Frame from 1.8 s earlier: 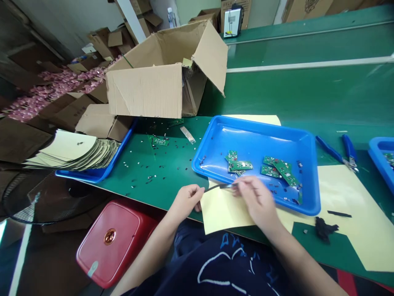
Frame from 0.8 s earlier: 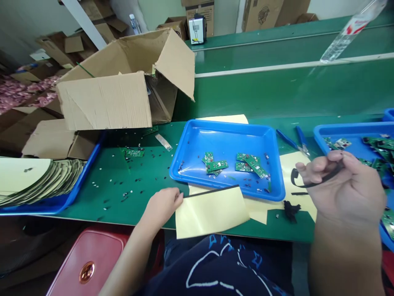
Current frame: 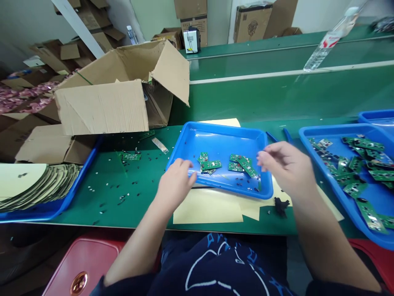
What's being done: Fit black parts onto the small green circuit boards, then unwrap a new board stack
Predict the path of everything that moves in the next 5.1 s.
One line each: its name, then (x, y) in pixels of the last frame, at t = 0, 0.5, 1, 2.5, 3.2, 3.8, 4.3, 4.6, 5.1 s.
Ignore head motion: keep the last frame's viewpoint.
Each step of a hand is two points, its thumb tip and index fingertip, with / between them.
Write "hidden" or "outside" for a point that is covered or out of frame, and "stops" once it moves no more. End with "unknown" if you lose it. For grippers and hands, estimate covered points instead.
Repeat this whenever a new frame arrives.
black adhesive foam strip: hidden hidden hidden (228, 159) (231, 161) (228, 163) (226, 165) (246, 187) (245, 188)
small green circuit board: (211, 165) (221, 159) (220, 168) (218, 173) (223, 165) (215, 161) (215, 163) (218, 165) (216, 162)
left hand: (193, 172)/(190, 169) (220, 164)/(214, 159) (226, 164)/(227, 163) (222, 157)/(222, 166) (227, 167)/(232, 163) (224, 165)/(223, 154) (223, 169)/(226, 158) (225, 172)/(226, 158) (224, 167)/(223, 154)
right hand: (259, 156)/(262, 158) (236, 155)/(226, 152) (232, 164)/(225, 146) (236, 161)/(233, 163) (240, 164)/(231, 150) (231, 171)/(228, 172) (230, 168)/(230, 174) (227, 170)/(233, 181) (225, 165)/(223, 164)

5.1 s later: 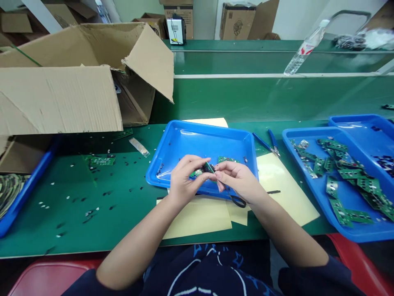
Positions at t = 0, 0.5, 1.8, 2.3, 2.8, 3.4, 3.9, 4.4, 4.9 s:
black adhesive foam strip: (236, 199) (228, 188) (219, 166) (217, 151) (215, 159) (223, 175) (229, 190) (210, 141) (203, 142)
small green circuit board: (204, 169) (209, 171) (211, 180) (209, 172) (197, 160) (205, 170) (209, 174) (197, 166) (214, 186)
left hand: (213, 176)/(212, 161) (215, 178)/(221, 162) (217, 174)/(223, 179) (215, 179)/(220, 164) (203, 165)/(205, 151) (208, 173)/(218, 167) (216, 182)/(219, 169) (197, 159)/(200, 150) (220, 177)/(215, 166)
right hand: (214, 174)/(212, 171) (219, 169)/(218, 171) (227, 164)/(223, 165) (224, 170)/(220, 161) (229, 175)/(221, 173) (217, 173)/(218, 180) (216, 179)/(221, 186) (224, 168)/(221, 152) (221, 176)/(220, 145)

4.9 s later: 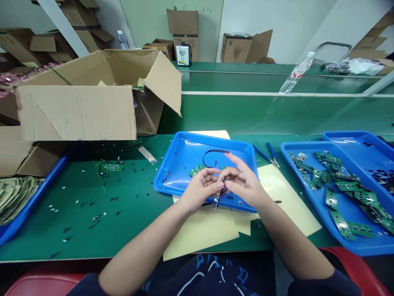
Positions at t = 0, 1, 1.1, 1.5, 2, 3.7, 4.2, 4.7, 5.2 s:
black adhesive foam strip: (210, 151) (320, 140) (317, 138) (299, 116) (195, 180) hidden hidden (216, 178) (218, 194)
small green circuit board: (220, 192) (313, 172) hidden hidden hidden hidden hidden hidden hidden
small green circuit board: (197, 171) (205, 174) (205, 173) (201, 168) (184, 153) hidden hidden (200, 167) (202, 175)
left hand: (226, 183)/(220, 174) (204, 179)/(199, 167) (202, 176)/(201, 169) (197, 170)/(199, 168) (190, 157)/(183, 152) unknown
right hand: (226, 183)/(225, 155) (315, 163)/(341, 144) (319, 163)/(340, 144) (285, 155)/(315, 129) (200, 207)/(197, 199) unknown

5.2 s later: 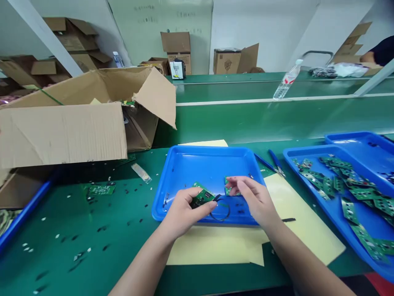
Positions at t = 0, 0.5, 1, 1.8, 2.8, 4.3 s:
black adhesive foam strip: (223, 217) (212, 182) (231, 219) (231, 227) (231, 231) (226, 178)
small green circuit board: (203, 197) (185, 185) (208, 202) (210, 199) (212, 210) (209, 192)
left hand: (217, 204)/(209, 211) (195, 184)/(190, 191) (222, 207)/(220, 209) (216, 194)/(222, 191) (219, 200)/(226, 207) (209, 190)/(218, 194)
right hand: (236, 185)/(225, 181) (236, 192)/(234, 171) (236, 187)/(226, 191) (224, 204)/(228, 213) (221, 206)/(226, 215) (241, 187)/(262, 160)

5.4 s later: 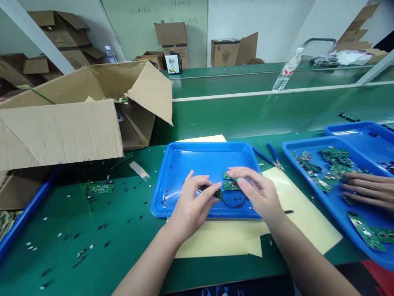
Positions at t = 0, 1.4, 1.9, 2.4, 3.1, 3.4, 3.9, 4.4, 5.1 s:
black adhesive foam strip: (233, 206) hidden (230, 187) (230, 189) (231, 193) (231, 197) (233, 206) (243, 213) (218, 163)
small green circuit board: (212, 192) (219, 192) (219, 204) (215, 197) (212, 193) (214, 192) (211, 190) (217, 193) (206, 193)
left hand: (212, 197)/(220, 186) (218, 201)/(224, 183) (221, 199)/(231, 197) (219, 206)/(228, 192) (213, 200)/(223, 188) (215, 199)/(222, 185) (211, 196)/(220, 185) (216, 198)/(222, 182) (208, 186)/(211, 177)
right hand: (241, 180)/(233, 180) (222, 196)/(222, 193) (231, 188)/(227, 190) (231, 192)/(227, 190) (227, 200)/(221, 187) (227, 193)/(225, 196) (252, 184)/(233, 189) (223, 196)/(227, 202) (232, 184)/(229, 172)

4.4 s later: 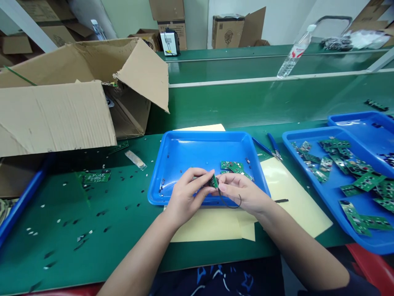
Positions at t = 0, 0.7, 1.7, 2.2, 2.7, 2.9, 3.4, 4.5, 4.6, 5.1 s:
black adhesive foam strip: (238, 202) (215, 153) (307, 125) (203, 151) (208, 185) (213, 191) (217, 189) (220, 191) (219, 181) (220, 182)
small green circuit board: (212, 183) (202, 183) hidden hidden hidden hidden hidden hidden hidden hidden
small green circuit board: hidden hidden (199, 179) (205, 189) (193, 179) (198, 185) (201, 183) (211, 196) stops
left hand: (211, 188)/(218, 172) (204, 176)/(207, 167) (201, 180)/(194, 175) (219, 199)/(219, 183) (209, 183)/(205, 182) (215, 189)/(208, 194) (218, 188)/(214, 189) (214, 188)/(218, 205) (211, 185)/(215, 203) (214, 183)/(218, 205)
right hand: (218, 186)/(222, 191) (228, 174)/(225, 162) (292, 153)/(312, 128) (217, 184)/(213, 157) (224, 192)/(216, 186) (225, 188)/(216, 189) (222, 187)/(223, 187) (220, 186)/(222, 190) (220, 185)/(223, 180) (225, 180)/(222, 183)

